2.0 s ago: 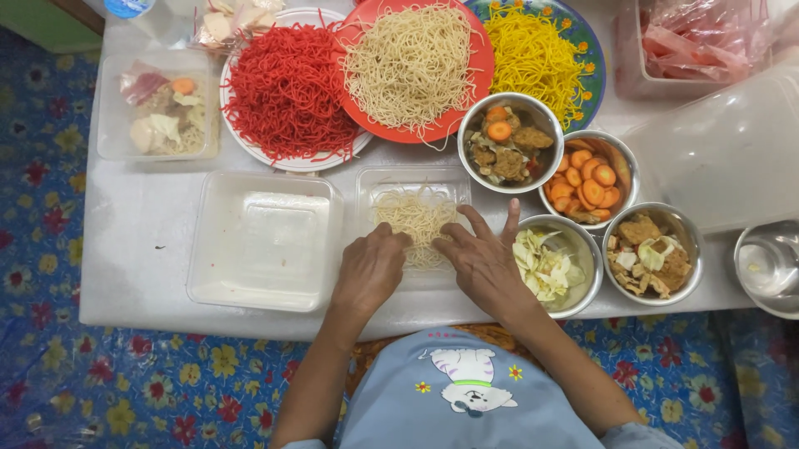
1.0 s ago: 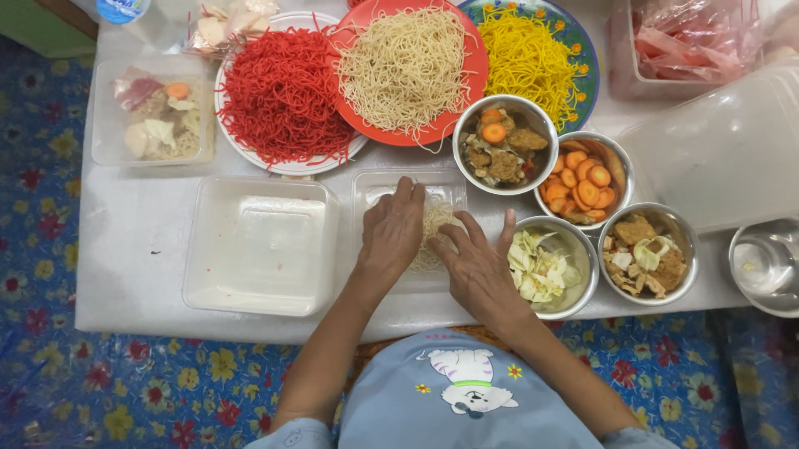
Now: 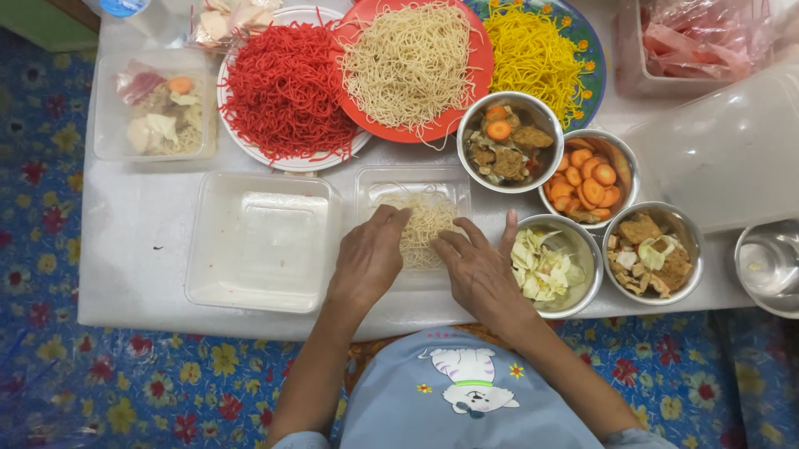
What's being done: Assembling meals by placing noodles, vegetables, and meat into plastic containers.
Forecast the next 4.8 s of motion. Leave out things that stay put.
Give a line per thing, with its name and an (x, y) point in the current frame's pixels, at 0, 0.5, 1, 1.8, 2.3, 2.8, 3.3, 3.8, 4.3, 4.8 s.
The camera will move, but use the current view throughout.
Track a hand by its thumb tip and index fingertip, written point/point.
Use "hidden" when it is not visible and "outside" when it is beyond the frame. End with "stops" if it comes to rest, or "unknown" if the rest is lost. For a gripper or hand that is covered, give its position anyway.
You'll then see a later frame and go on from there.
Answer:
handful of pale noodles: hidden hidden hidden hidden hidden hidden hidden (418, 53) outside outside
left hand: (385, 233)/(404, 222) (370, 241)/(386, 214) (383, 241)/(398, 238) (394, 254)/(411, 265) (391, 256)/(407, 267) (393, 235)/(393, 231) (414, 255)/(410, 248) (416, 260)/(408, 258) stops
right hand: (456, 261)/(435, 247) (453, 254)/(430, 241) (460, 251)/(436, 239) (459, 254)/(436, 251) (455, 257)/(433, 253) (442, 241)/(435, 233) (430, 99)/(426, 77) (418, 51)/(411, 42) outside outside

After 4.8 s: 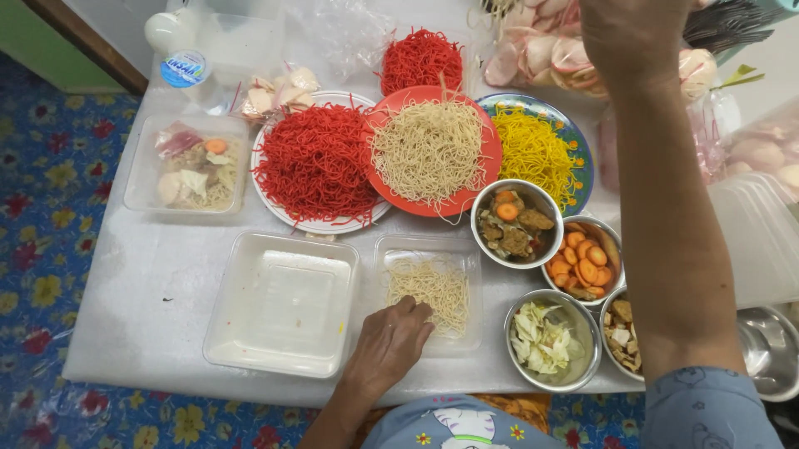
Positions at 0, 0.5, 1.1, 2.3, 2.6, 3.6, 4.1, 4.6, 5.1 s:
handful of pale noodles: (473, 106) (483, 167) (435, 272) (422, 270) hidden hidden hidden hidden hidden
left hand: (430, 326)/(423, 323) (418, 321)/(414, 320) (432, 284)/(428, 256) (407, 270)/(407, 267) (406, 261)/(408, 263) (403, 274)/(404, 270) (389, 273)/(395, 265) (403, 297)/(414, 290) (404, 296)/(412, 275)
right hand: outside/(536, 10) (503, 158)/(509, 139) (439, 272)/(436, 253) (434, 275)/(429, 267) (465, 265)/(458, 267) (451, 280)/(444, 281) (456, 279)/(444, 271) (447, 278)/(425, 273) (440, 274)/(424, 268)

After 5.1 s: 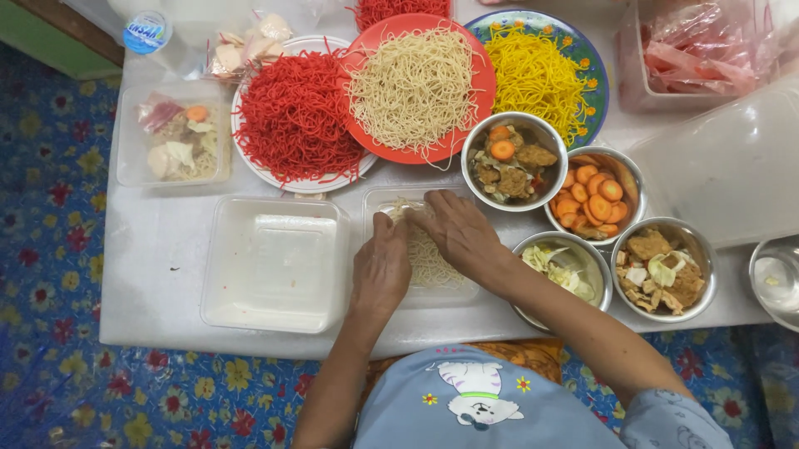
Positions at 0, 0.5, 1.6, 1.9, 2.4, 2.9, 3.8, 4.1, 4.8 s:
portion of pale noodles: (426, 253) (423, 249) (420, 244) (419, 238) (419, 236) (420, 236) (419, 237) (419, 239) (423, 243)
left hand: (392, 248)/(401, 227) (387, 247)/(392, 218) (393, 247)/(401, 239) (418, 261)/(413, 261) (415, 272)/(410, 277) (417, 267)/(419, 254) (431, 262)/(427, 266) (434, 271)/(432, 274) (408, 262)/(411, 249)
right hand: (429, 223)/(414, 219) (444, 226)/(433, 222) (454, 244)/(444, 243) (451, 254)/(446, 252) (450, 275)/(448, 267) (458, 265)/(453, 261) (476, 255)/(452, 245) (475, 256)/(451, 247) (472, 261)/(453, 258)

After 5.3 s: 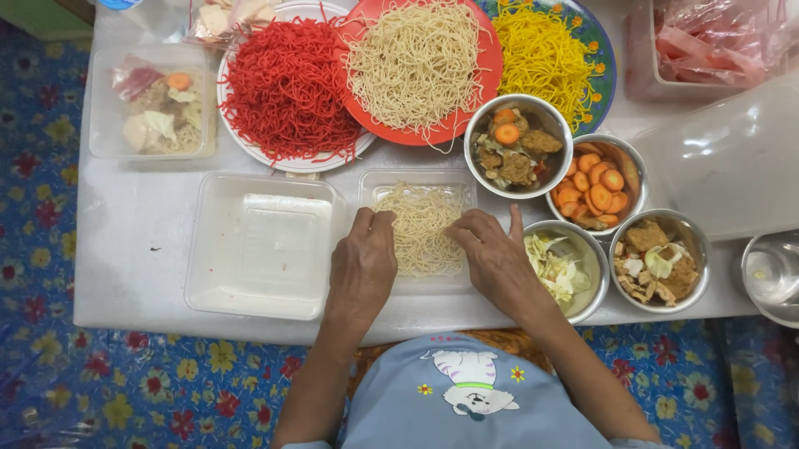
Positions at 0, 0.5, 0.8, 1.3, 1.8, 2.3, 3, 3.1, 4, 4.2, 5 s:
portion of pale noodles: (419, 229) (420, 228) (421, 229) (400, 232) (390, 229) (399, 217) (409, 214) stops
left hand: (382, 227)/(389, 222) (383, 243)/(389, 240) (386, 236)/(388, 230) (351, 236)/(350, 220) (341, 235)/(341, 223) (349, 236)/(347, 229) (402, 250)/(398, 242) (410, 251)/(405, 244) stops
right hand: (468, 243)/(448, 238) (463, 250)/(442, 242) (461, 248)/(444, 240) (429, 242)/(421, 235) (404, 253)/(395, 242) (381, 258)/(386, 256) (395, 267)/(401, 262) stops

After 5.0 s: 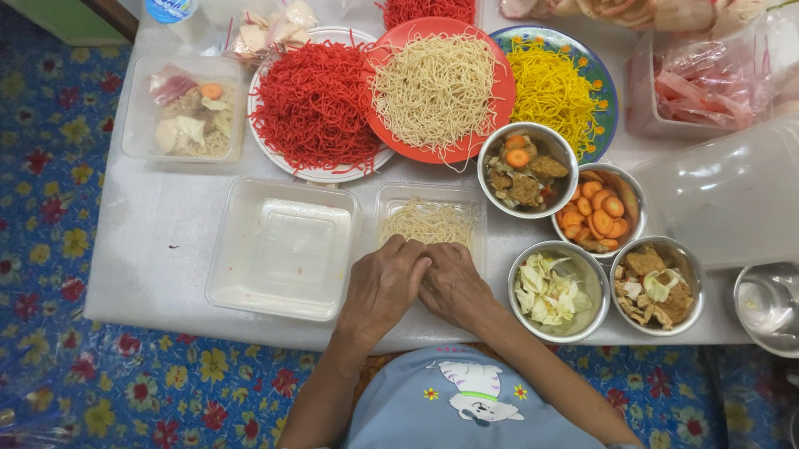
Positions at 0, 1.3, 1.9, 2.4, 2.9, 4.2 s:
portion of pale noodles: (428, 226) (436, 242) (435, 241) (425, 237) (427, 239) (434, 243)
left hand: (428, 261)/(421, 257) (415, 251)/(416, 246) (402, 235)/(403, 241) (394, 252)/(402, 255) (392, 251)/(400, 246) (415, 243)/(425, 233)
right hand: (412, 280)/(419, 273) (471, 247)/(468, 235) (464, 253)/(460, 243) (446, 255)/(431, 251) (455, 252)/(436, 247) (474, 252)/(449, 237)

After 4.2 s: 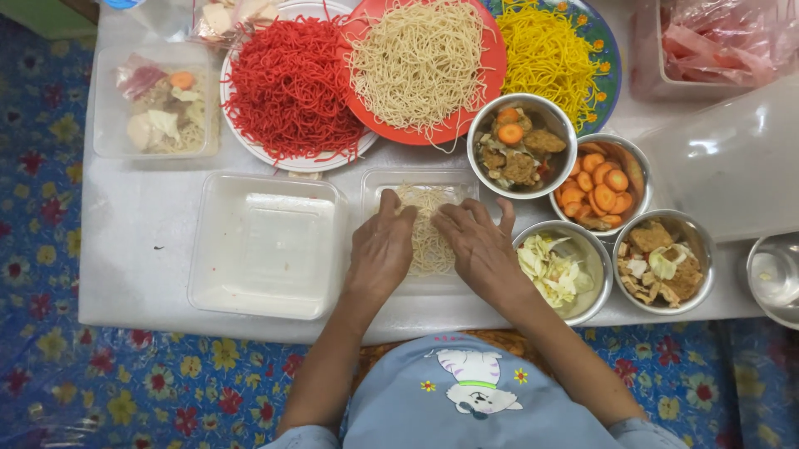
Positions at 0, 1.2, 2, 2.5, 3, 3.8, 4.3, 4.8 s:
small pinch of pale noodles: hidden hidden hidden hidden hidden hidden (451, 35) (451, 2)
left hand: (401, 231)/(413, 220) (402, 255)/(422, 261) (389, 259)/(399, 265) (384, 263)/(394, 267) (400, 251)/(398, 259) (424, 265)/(416, 265) (423, 259)/(413, 260) (424, 266)/(416, 265)
right hand: (465, 237)/(438, 222) (466, 250)/(441, 253) (465, 259)/(437, 259) (465, 262)/(432, 259) (449, 258)/(438, 252) (452, 55)/(449, 23) (445, 35)/(444, 28) outside

